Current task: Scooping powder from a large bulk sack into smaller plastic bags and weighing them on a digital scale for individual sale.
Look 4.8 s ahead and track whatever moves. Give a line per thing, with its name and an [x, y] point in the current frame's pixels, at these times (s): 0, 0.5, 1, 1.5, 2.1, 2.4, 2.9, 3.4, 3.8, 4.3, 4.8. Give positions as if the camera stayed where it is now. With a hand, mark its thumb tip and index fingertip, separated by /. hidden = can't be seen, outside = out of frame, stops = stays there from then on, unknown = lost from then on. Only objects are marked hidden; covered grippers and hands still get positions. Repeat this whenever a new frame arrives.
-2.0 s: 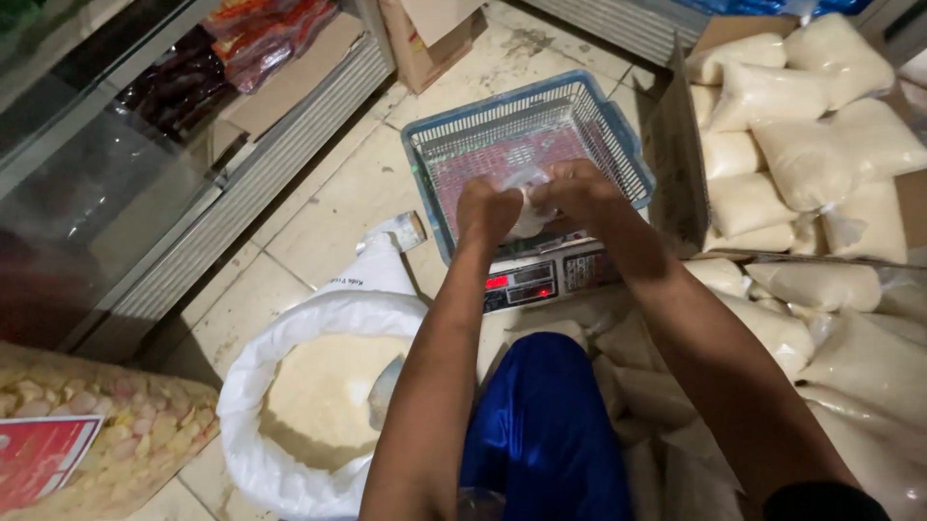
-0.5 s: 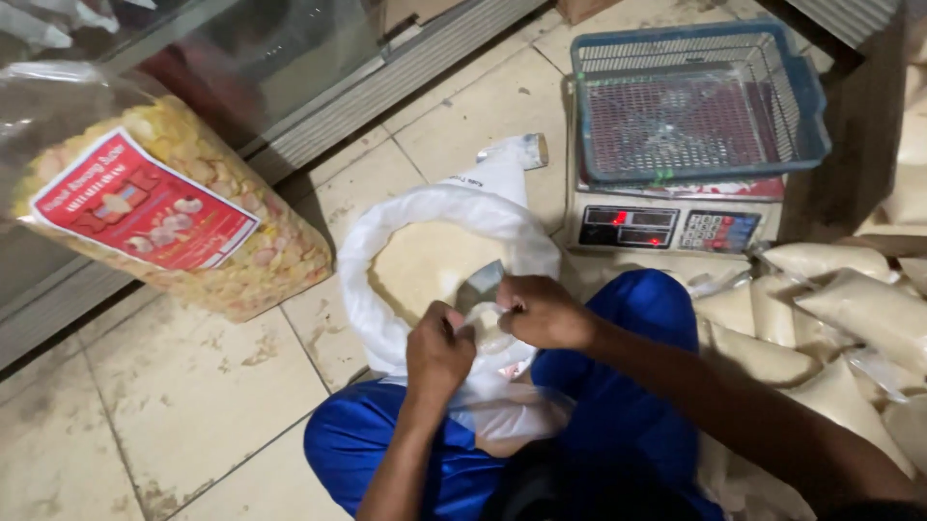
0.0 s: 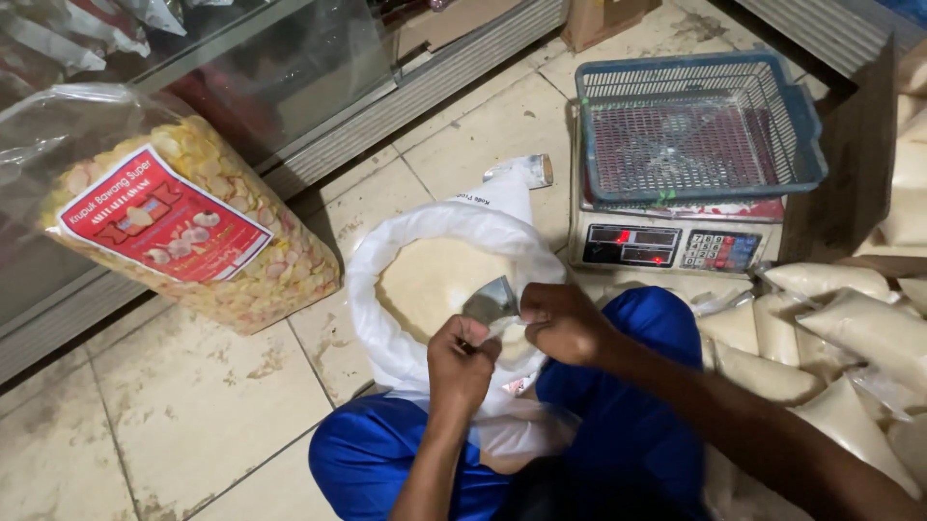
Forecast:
small clear plastic bag of powder: [511, 342] [512, 340] [519, 337] [494, 332] [527, 325] [538, 321] [540, 341] [535, 339] [530, 319] [551, 324] [517, 327]
left hand: [491, 341]/[486, 335] [491, 345]/[490, 342] [481, 334]/[480, 343] [517, 338]/[486, 293] [551, 323]/[536, 313] [551, 327]/[533, 318] [543, 318]/[535, 317] [545, 327]/[539, 328] [541, 311]/[525, 315] [556, 308]/[555, 312] [441, 296]/[461, 302]
right hand: [533, 324]/[525, 316] [529, 327]/[526, 319] [555, 317]/[537, 303] [504, 326]/[498, 312] [517, 287]/[515, 296] [539, 274]/[543, 281] [533, 321]/[518, 305] [552, 323]/[545, 329] [551, 301]/[555, 321] [589, 283]/[550, 295] [549, 380]/[570, 320]

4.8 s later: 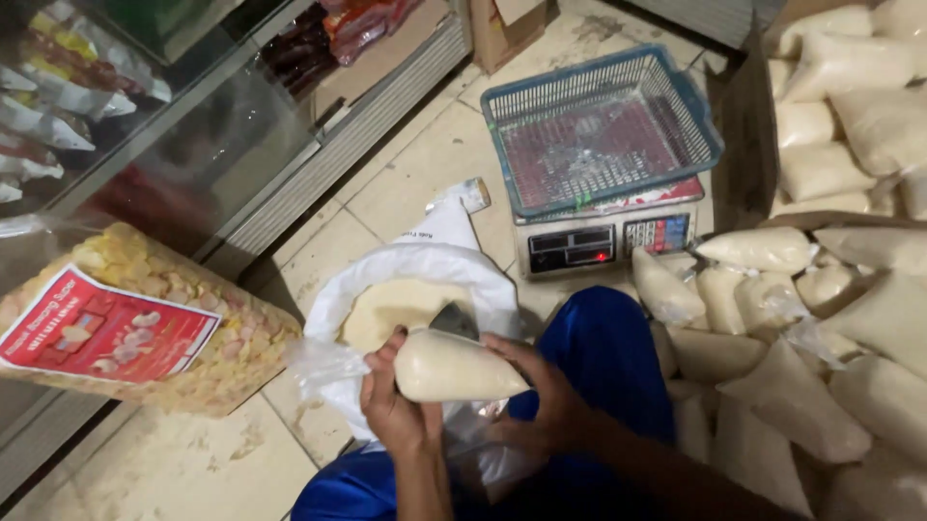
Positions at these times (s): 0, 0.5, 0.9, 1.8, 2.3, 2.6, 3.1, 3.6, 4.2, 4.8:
small clear plastic bag of powder: [452, 369] [463, 394] [479, 452] [474, 432] [543, 463] [496, 427] [488, 408] [478, 389] [484, 387] [490, 396]
left hand: [374, 354]/[395, 355] [391, 377]/[422, 369] [465, 414]/[474, 432] [453, 425]/[467, 406] [496, 430]/[503, 431] [470, 394]/[478, 397] [464, 364]/[472, 362] [474, 366]/[477, 357] [483, 361]/[483, 363] [478, 361]/[484, 373]
right hand: [492, 415]/[503, 351] [500, 440]/[484, 372] [492, 454]/[476, 442] [508, 414]/[507, 431] [491, 398]/[499, 416] [500, 383]/[489, 389] [481, 361]/[479, 369] [490, 362]/[473, 345] [497, 355]/[497, 344] [487, 371]/[484, 375]

